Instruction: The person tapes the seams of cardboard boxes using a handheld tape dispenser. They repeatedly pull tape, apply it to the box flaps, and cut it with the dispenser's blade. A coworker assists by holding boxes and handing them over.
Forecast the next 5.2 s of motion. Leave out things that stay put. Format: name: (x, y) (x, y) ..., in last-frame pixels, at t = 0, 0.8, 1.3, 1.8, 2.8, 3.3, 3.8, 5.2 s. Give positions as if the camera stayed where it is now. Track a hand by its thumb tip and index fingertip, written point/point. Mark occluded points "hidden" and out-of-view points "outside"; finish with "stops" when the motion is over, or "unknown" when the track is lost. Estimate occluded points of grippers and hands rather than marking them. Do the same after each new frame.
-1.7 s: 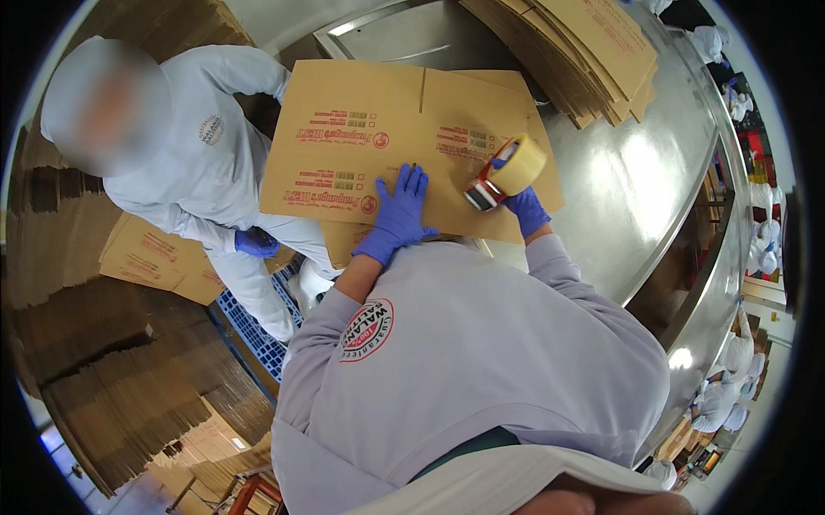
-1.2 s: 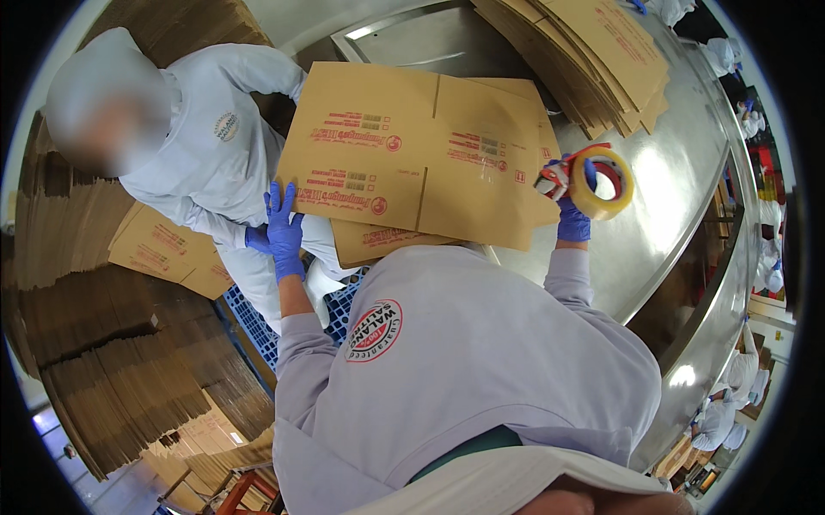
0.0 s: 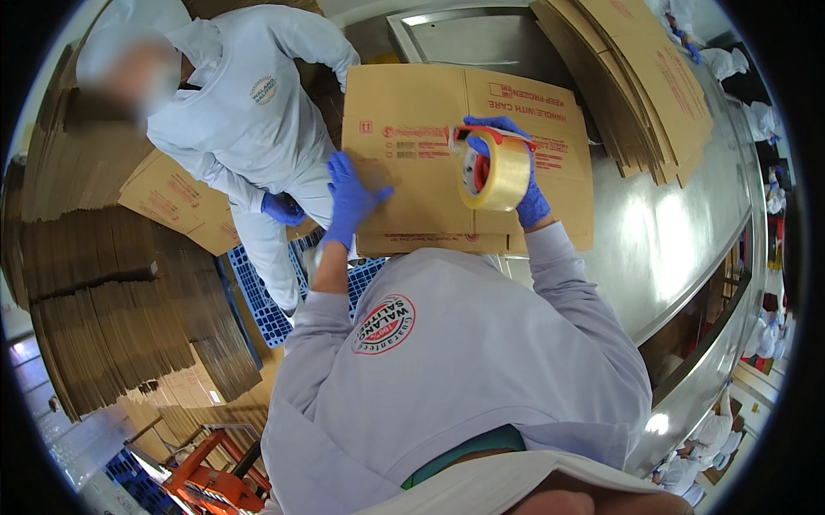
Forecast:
red tape dispenser with tape roll: (492, 166) (467, 211) (473, 144) (482, 223) (461, 142) (478, 128) (590, 183) (680, 247)
flattened cardboard box with red print: (464, 154) (497, 151) (497, 151) (497, 151) (497, 151) (497, 151) (499, 153) (670, 67)
right hand: (477, 143)/(477, 126) (462, 176)/(456, 170) (472, 112)/(467, 106) (471, 196)/(471, 184) (454, 123)/(454, 115) (473, 131)/(467, 131) (583, 176)/(582, 168) (668, 210)/(680, 204)

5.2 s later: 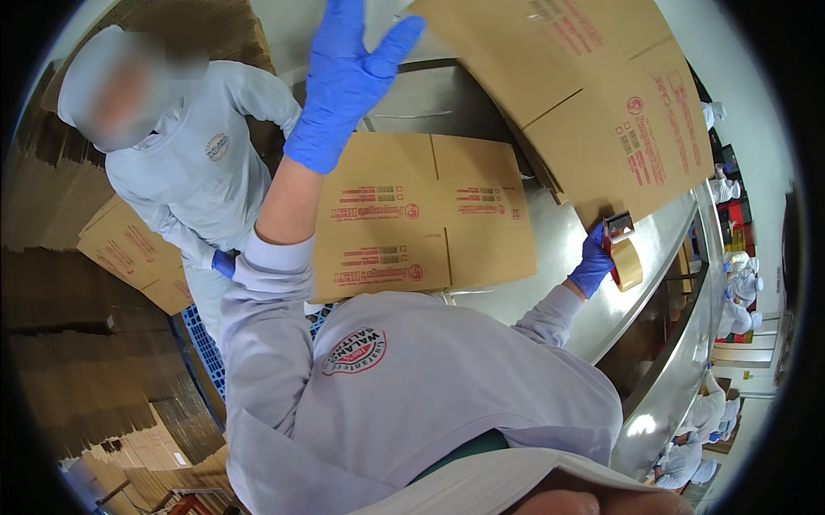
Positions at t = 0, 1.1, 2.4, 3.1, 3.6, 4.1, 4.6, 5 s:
red tape dispenser with tape roll: (623, 254) (459, 204) (464, 208) (463, 202) (471, 179) (473, 173) stops
flattened cardboard box with red print: (593, 90) (459, 168) stops
left hand: (412, 37)/outside (338, 247)/(335, 240) unknown
right hand: (605, 223)/(616, 215) (456, 190)/(443, 183) (455, 202)/(454, 200) (457, 194)/(451, 192) (468, 180)/(457, 179) (466, 180)/(457, 179) (461, 181)/(451, 180) (458, 182)/(448, 181)

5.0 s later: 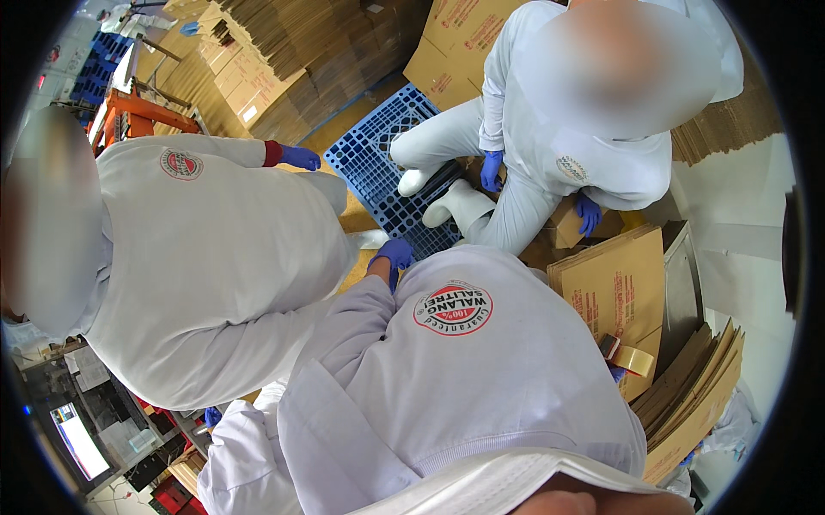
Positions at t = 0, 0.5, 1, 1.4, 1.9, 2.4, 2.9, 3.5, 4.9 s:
red tape dispenser with tape roll: (628, 357) (628, 355) (628, 356) (629, 356) (627, 352) (626, 342) (611, 323) (624, 337) (624, 346)
left hand: (407, 262)/(404, 260) (409, 261)/(407, 261) (409, 255)/(407, 260) (400, 260)/(398, 258) (402, 260)/(397, 257) (428, 270)/(425, 270) (409, 277)/(407, 280) (431, 267)/(422, 278) (409, 278)/(402, 276)
right hand: (619, 348)/(617, 339) (619, 347)/(617, 337) (619, 346)/(617, 336) (619, 344)/(616, 334) (619, 334)/(616, 324) (621, 317)/(619, 308) (622, 309)/(619, 301) (624, 327)/(622, 319) (625, 352)/(622, 343)

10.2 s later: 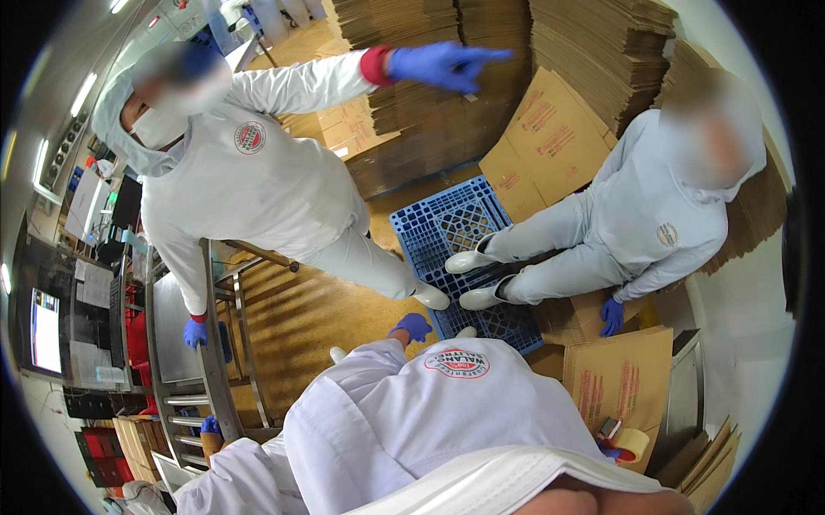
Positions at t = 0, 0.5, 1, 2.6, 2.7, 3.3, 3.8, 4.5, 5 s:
left hand: (431, 330)/(421, 339) (432, 332)/(425, 341) (436, 329)/(426, 339) (424, 338)/(424, 335) (420, 336)/(421, 332) (422, 306)/(413, 313) (417, 310)/(410, 320) (440, 309)/(437, 308) (560, 348)/(561, 323)
right hand: (613, 425)/(621, 428) (620, 411)/(628, 414) (620, 422)/(627, 424) (603, 443)/(618, 444) (604, 442)/(620, 444) (610, 440)/(621, 446) (618, 434)/(625, 437) (618, 442)/(619, 434) (611, 443)/(615, 436)

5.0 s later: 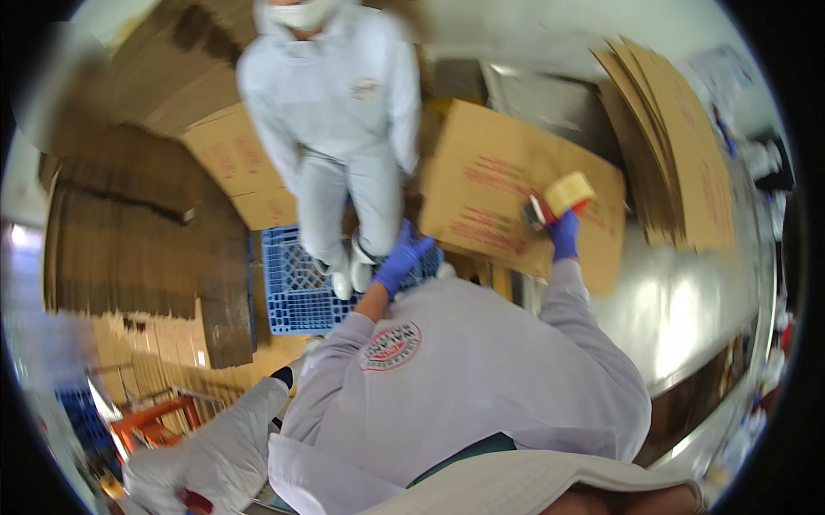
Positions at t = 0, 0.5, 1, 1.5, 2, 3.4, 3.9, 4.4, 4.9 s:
red tape dispenser with tape roll: (559, 201) (623, 248) (623, 226) (597, 207) (572, 235) (660, 281) (690, 304) (583, 213) (525, 174)
flattened cardboard box with red print: (522, 193) (531, 196) (525, 188) (513, 185) (524, 189) (538, 196) (492, 169) (539, 187) (551, 195)
stack of flattened cardboard boxes: hidden (484, 255) (485, 243) (483, 237) (446, 165) stops
left hand: (427, 241)/(406, 226) (428, 207)/(405, 196) (473, 215)/(464, 212) (467, 203)/(426, 184) (511, 266)/(525, 225) (443, 230)/(451, 205) (385, 76)/(366, 78) (455, 211)/(441, 207) (484, 229)/(478, 234)
right hand: (566, 201)/(560, 193) (625, 234)/(627, 230) (626, 211)/(627, 205) (614, 199)/(613, 191) (587, 218)/(582, 216) (664, 267)/(650, 245) (707, 293)/(686, 273) (573, 196)/(572, 189) (535, 147)/(526, 144)

